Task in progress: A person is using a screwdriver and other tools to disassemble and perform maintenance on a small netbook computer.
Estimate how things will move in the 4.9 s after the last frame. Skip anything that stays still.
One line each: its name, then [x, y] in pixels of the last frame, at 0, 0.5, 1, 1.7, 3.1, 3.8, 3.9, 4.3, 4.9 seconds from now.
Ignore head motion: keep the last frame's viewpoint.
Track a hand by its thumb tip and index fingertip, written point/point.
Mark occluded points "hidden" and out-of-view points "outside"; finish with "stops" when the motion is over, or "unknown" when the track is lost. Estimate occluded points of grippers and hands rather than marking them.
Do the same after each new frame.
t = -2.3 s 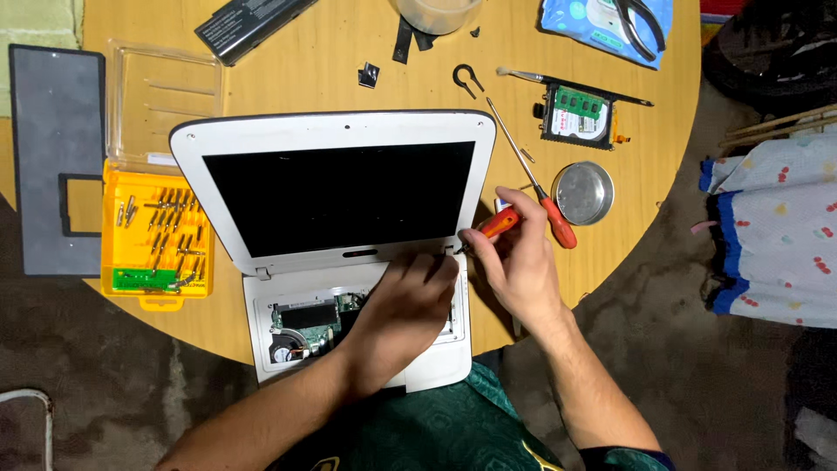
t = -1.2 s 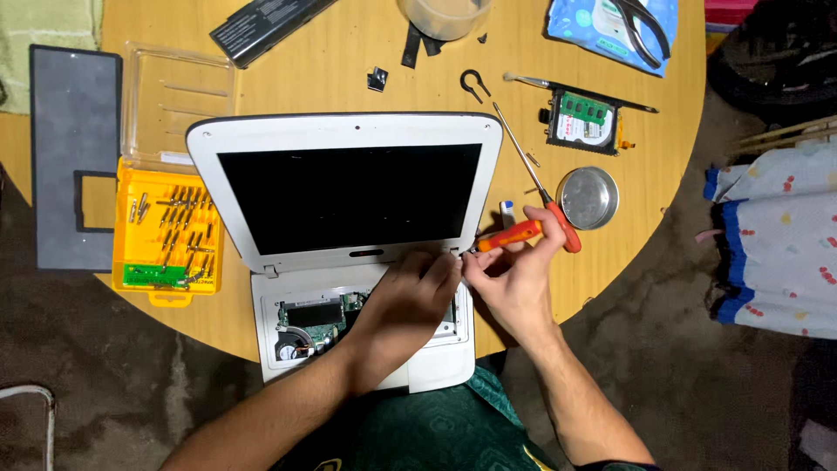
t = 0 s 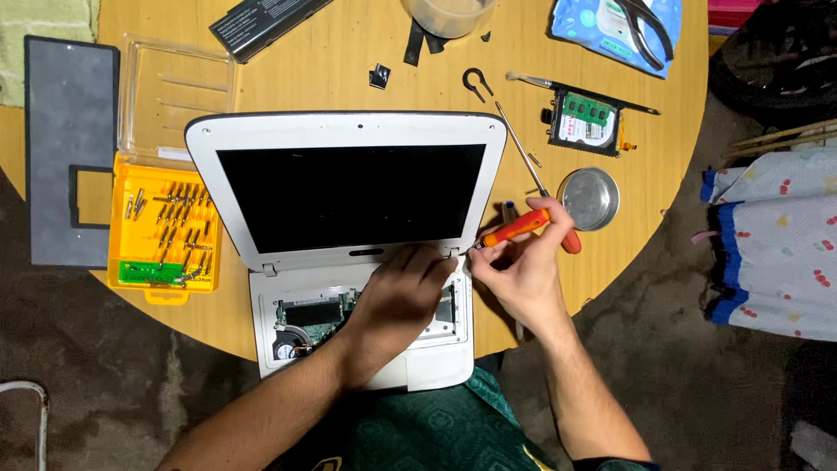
orange and red bit screwdriver: [510, 230] [536, 232] [515, 250] [525, 253] [490, 227] [503, 252] [500, 250] [496, 231] [498, 239]
left hand: [438, 277]/[455, 265] [455, 271]/[458, 256] [450, 268]/[454, 268] [440, 263]/[454, 259] [431, 262]/[439, 268] stops
right hand: [477, 254]/[530, 204] [492, 254]/[561, 202] [471, 272]/[538, 224] [477, 260]/[549, 235] [474, 248]/[498, 203] [470, 253]/[518, 232] [471, 252]/[518, 230] [475, 247]/[507, 211] [473, 250]/[513, 220]

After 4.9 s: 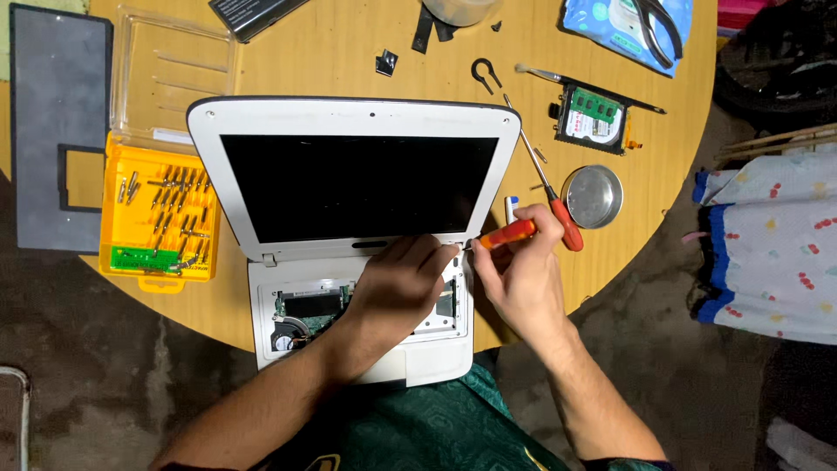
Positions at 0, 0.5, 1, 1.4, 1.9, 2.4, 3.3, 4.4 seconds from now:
white netbook: [360, 241] [360, 241] [360, 241] [360, 241] [360, 241] [360, 241] [367, 250] [355, 279]
orange and red bit screwdriver: [504, 235] [502, 229] [496, 239] [496, 247] [496, 267] [582, 298] [495, 247] [533, 340]
left hand: [435, 261]/[449, 256] [435, 263]/[453, 258] [435, 279]/[451, 283] [441, 287]/[452, 284] [461, 277]/[454, 282] [442, 277]/[453, 271] [271, 269]/[213, 209] [277, 305]/[258, 270]
right hand: [478, 246]/[520, 217] [479, 244]/[511, 210] [475, 248]/[509, 220] [477, 252]/[513, 233] [471, 259]/[508, 256] [543, 274]/[614, 299] [462, 256]/[468, 233] [499, 337]/[493, 305]

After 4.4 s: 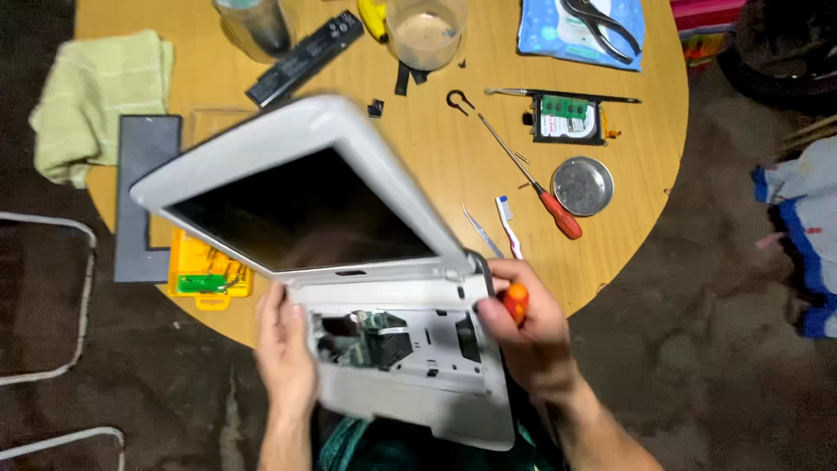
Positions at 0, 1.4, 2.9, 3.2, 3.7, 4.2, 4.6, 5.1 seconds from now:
white netbook: [360, 277] [381, 295] [395, 313] [388, 299] [401, 259] [463, 241] [465, 248] [417, 209]
orange and red bit screwdriver: [515, 302] [540, 366] [554, 352] [554, 346] [561, 295] [577, 263] [523, 255] [504, 235]
left hand: [296, 305]/[282, 279] [317, 291]/[309, 272] [318, 295]/[307, 273] [326, 288]/[326, 267] [320, 291]/[315, 263] [325, 319]/[307, 275] outside/[283, 352] outside/[235, 351]
right hand: [480, 301]/[475, 276] [488, 384]/[516, 366] [514, 341]/[567, 366] [514, 363]/[527, 355] [534, 296]/[532, 292] [556, 264]/[546, 258] [507, 253]/[493, 254] [483, 233]/[476, 238]

